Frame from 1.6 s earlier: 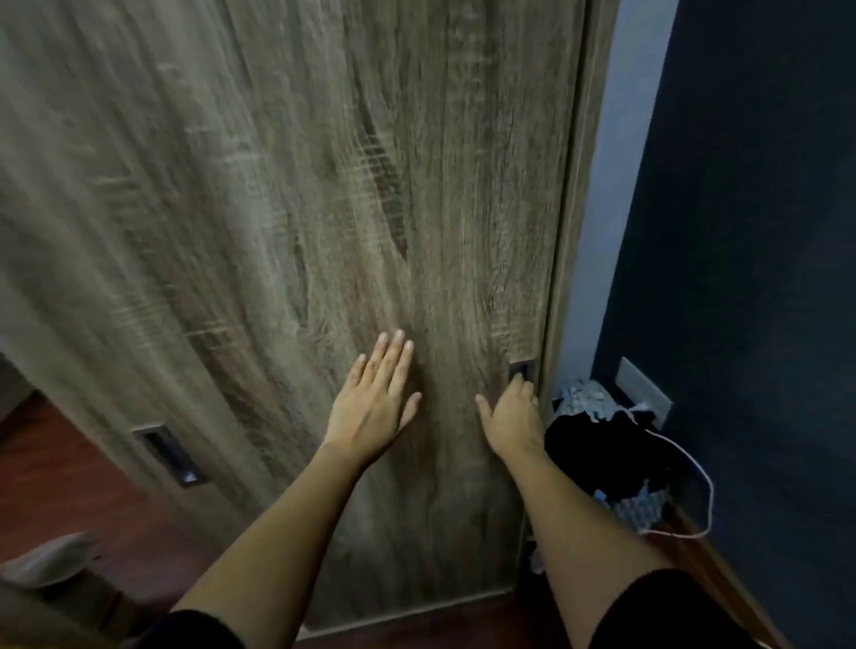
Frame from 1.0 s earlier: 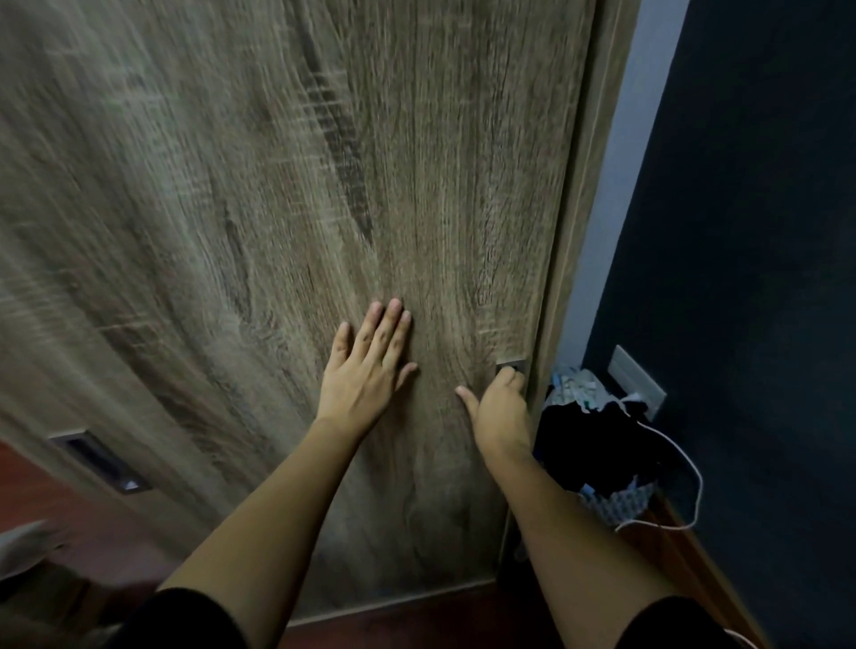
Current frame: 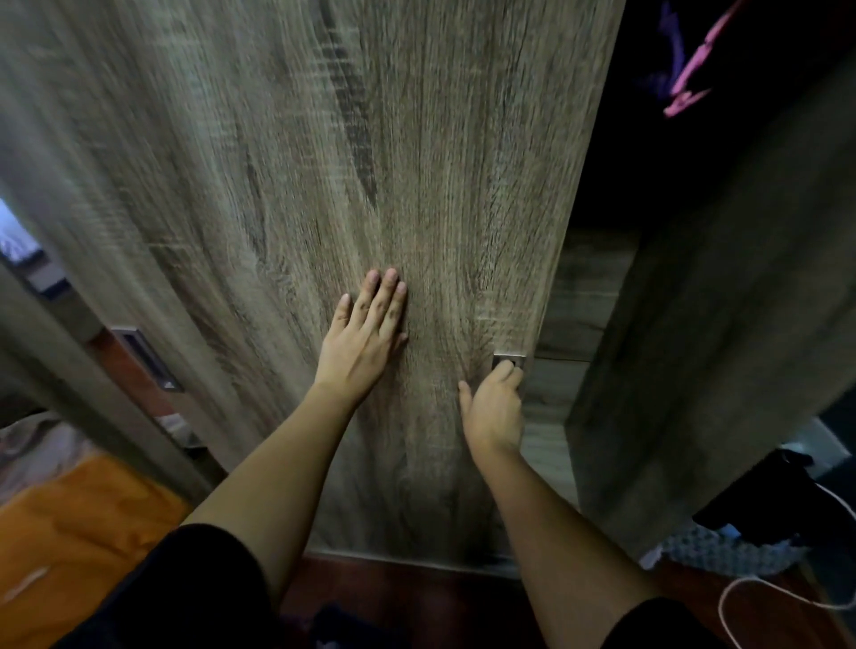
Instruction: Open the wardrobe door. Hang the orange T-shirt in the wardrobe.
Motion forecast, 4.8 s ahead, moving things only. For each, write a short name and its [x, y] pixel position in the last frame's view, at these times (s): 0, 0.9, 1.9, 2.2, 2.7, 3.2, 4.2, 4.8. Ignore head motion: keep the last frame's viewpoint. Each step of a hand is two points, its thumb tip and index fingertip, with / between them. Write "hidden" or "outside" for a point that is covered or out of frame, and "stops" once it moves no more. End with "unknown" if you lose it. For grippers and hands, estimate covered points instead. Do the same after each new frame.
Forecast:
wooden sliding wardrobe door: [328, 234] [190, 246] [170, 271] stops
orange T-shirt: [74, 549] [74, 549] [74, 549] [74, 549] outside outside outside outside
left hand: [401, 327]/[393, 275] [231, 323]/[214, 277] [149, 361]/[121, 317] outside outside outside outside outside
right hand: [465, 379]/[498, 372] [309, 379]/[341, 361] [261, 397]/[284, 357] [76, 417]/[92, 381] outside outside outside outside

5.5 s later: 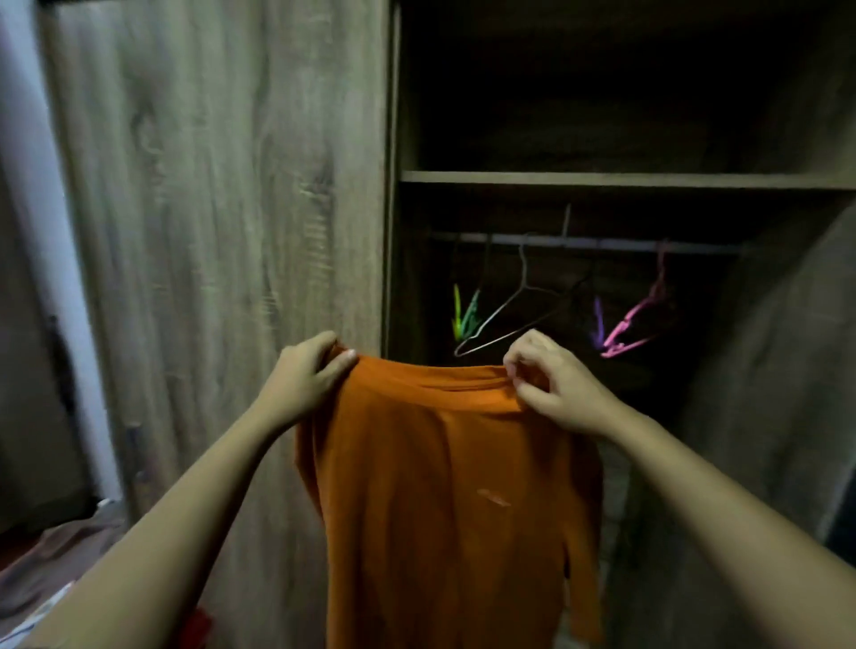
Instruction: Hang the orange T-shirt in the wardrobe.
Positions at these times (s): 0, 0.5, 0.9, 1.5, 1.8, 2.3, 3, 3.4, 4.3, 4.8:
orange T-shirt: [448, 515] [518, 512] [567, 487] [556, 482] [539, 502] [519, 556] [535, 543] [515, 515] [582, 513] [590, 541]
lime-green plastic hanger: [457, 310] [457, 310] [457, 310] [456, 285] [453, 312] [405, 414] [451, 422] [469, 410] [517, 387] [600, 397]
left hand: [361, 349]/[343, 367] [471, 352]/[461, 372] [456, 277]/[442, 291] [455, 278]/[450, 289] [440, 317]/[435, 322] [363, 402]/[367, 408] [399, 410]/[406, 414] [424, 426]/[439, 421] [549, 496]/[542, 480] [462, 462]/[460, 458]
right hand: [517, 385]/[512, 391] [601, 370]/[576, 370] [576, 371]/[555, 364] [577, 375]/[555, 360] [561, 390]/[536, 372] [559, 446]/[530, 420] [549, 434]/[514, 401] [495, 384]/[488, 362] [561, 354]/[571, 360] [643, 380]/[641, 378]

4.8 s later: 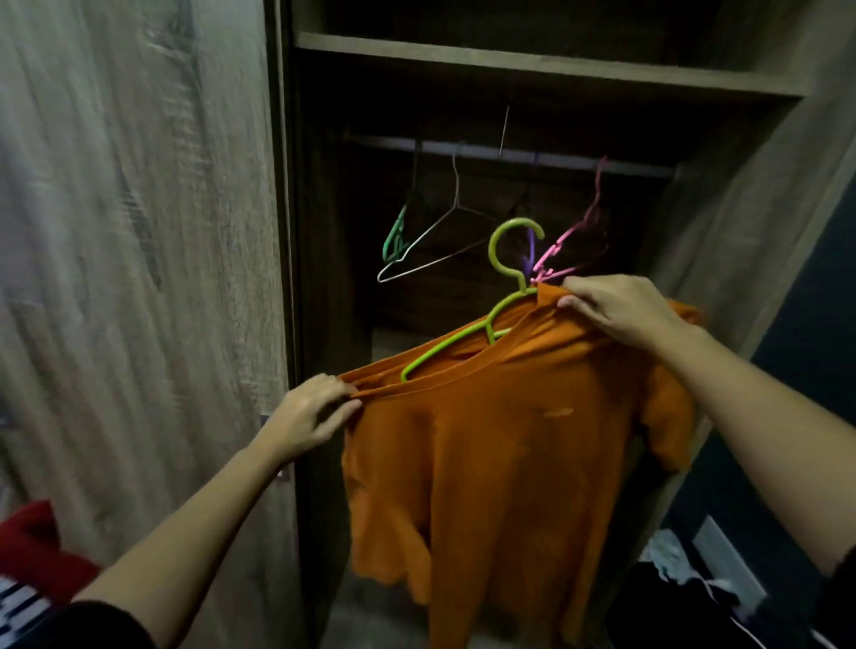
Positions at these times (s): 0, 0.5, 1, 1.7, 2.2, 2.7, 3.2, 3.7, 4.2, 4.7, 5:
orange T-shirt: [502, 462] [434, 492] [411, 482] [429, 478] [416, 464] [427, 479] [393, 470] [312, 439] [320, 389] [376, 348] [400, 347]
lime-green plastic hanger: [515, 321] [468, 341] [423, 314] [442, 303] [446, 293] [455, 304] [419, 312] [327, 292] [333, 240] [373, 158] [376, 163]
green plastic hanger: [395, 237] [395, 237] [395, 237] [395, 237] [395, 237] [395, 237] [395, 237] [395, 237] [395, 237] [440, 227] [446, 227]
white wire hanger: [445, 234] [445, 234] [445, 234] [445, 234] [445, 234] [445, 234] [445, 234] [445, 234] [442, 225] [464, 225] [464, 218]
left hand: [365, 394]/[367, 389] [410, 356]/[398, 348] [361, 320]/[365, 311] [355, 318]/[353, 319] [354, 304]/[364, 302] [367, 316]/[367, 320] [360, 345]/[385, 323] [304, 325]/[326, 310] [326, 268]/[343, 259] [378, 176]/[383, 185] [382, 183]/[376, 187]
right hand: [558, 301]/[558, 300] [509, 324]/[512, 340] [537, 338]/[537, 350] [506, 298]/[495, 287] [495, 315]/[489, 286] [487, 298]/[476, 301] [452, 294]/[443, 305] [402, 240]/[410, 245] [384, 238]/[422, 217] [447, 238]/[449, 227] [457, 241]/[461, 231]

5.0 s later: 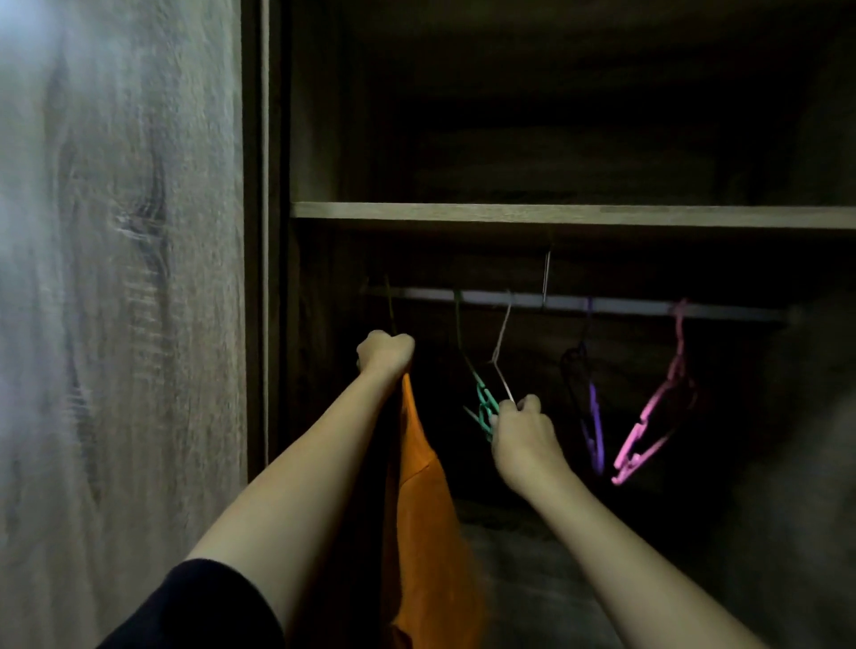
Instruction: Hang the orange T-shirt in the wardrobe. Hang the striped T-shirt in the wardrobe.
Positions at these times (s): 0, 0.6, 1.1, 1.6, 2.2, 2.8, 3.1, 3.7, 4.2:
orange T-shirt: [428, 542] [391, 548] [320, 552] stops
white wire hanger: [506, 388] [516, 396] [517, 424] stops
left hand: [400, 346]/[394, 348] [406, 359]/[395, 358] [288, 471]/[295, 449] outside unknown
right hand: [499, 421]/[502, 404] [504, 419]/[509, 407] [411, 475]/[407, 444] outside outside outside outside outside outside

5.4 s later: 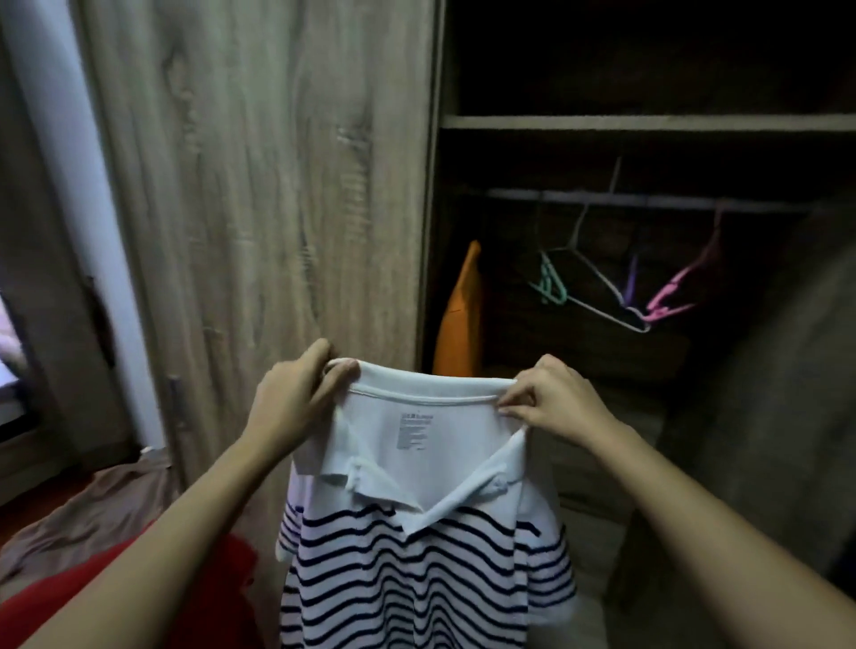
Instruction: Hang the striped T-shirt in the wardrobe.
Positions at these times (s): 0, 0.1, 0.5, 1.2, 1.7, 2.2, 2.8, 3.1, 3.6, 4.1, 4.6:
white and navy striped T-shirt: [421, 542] [456, 520] [557, 476] [625, 424] [596, 409] [589, 424] [563, 500] [564, 501] [579, 499] [623, 487] [617, 505]
green plastic hanger: [550, 281] [550, 281] [550, 281] [551, 280] [518, 259] [521, 277] [450, 370] [477, 409] [511, 402] [530, 344] [602, 386]
left hand: [359, 362]/[335, 373] [389, 350]/[368, 366] [504, 301]/[494, 332] [551, 247]/[540, 250] [528, 235]/[522, 240] [530, 246]/[527, 253] [440, 350]/[451, 352] [465, 383]/[472, 387] [495, 376]/[504, 393] [530, 484]/[514, 472] [473, 414]/[474, 422]
right hand: [515, 408]/[494, 406] [563, 401]/[521, 405] [642, 352]/[585, 344] [659, 367]/[612, 352] [633, 358]/[588, 340] [619, 367]/[579, 340] [608, 409]/[570, 382] [580, 398]/[543, 373] [554, 358]/[549, 341] [597, 309]/[602, 303] [664, 362]/[672, 359]

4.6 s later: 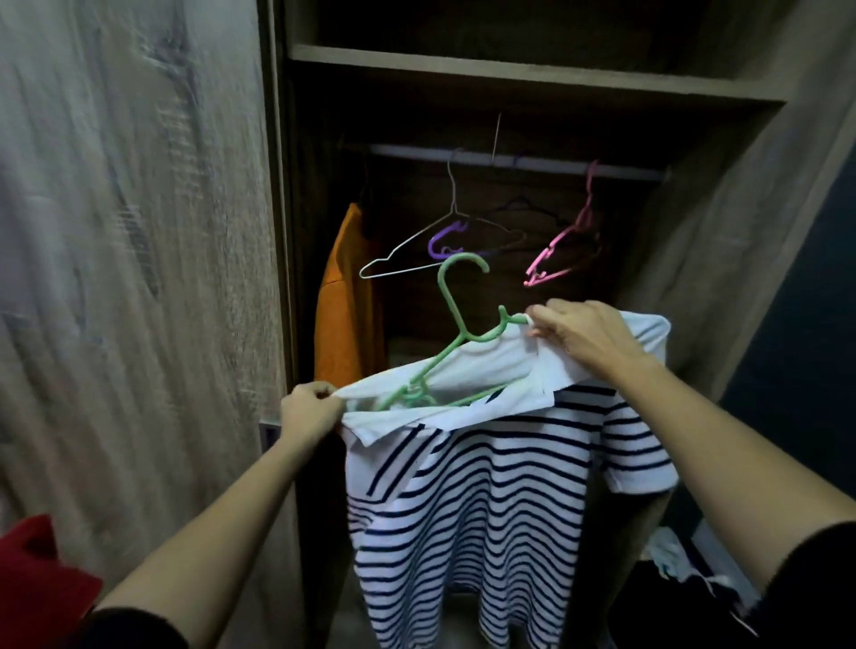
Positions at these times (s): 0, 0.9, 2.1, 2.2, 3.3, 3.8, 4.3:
white and navy striped T-shirt: [481, 475] [430, 491] [389, 502] [380, 501] [361, 377] [421, 338] [437, 335]
green plastic hanger: [475, 355] [458, 339] [409, 341] [400, 334] [375, 278] [412, 197] [413, 179]
white wire hanger: [441, 241] [441, 241] [441, 241] [441, 241] [457, 233] [468, 229] [476, 233]
left hand: [341, 396]/[345, 404] [374, 322]/[374, 316] [364, 376]/[377, 370] [356, 360]/[376, 350] [367, 312]/[379, 306] [424, 209]/[425, 216] [422, 193]/[419, 203]
right hand: [528, 327]/[537, 323] [529, 340]/[521, 345] [453, 320]/[442, 314] [439, 311]/[430, 301] [423, 253]/[447, 237] [462, 249]/[473, 232] [471, 256]/[483, 231]

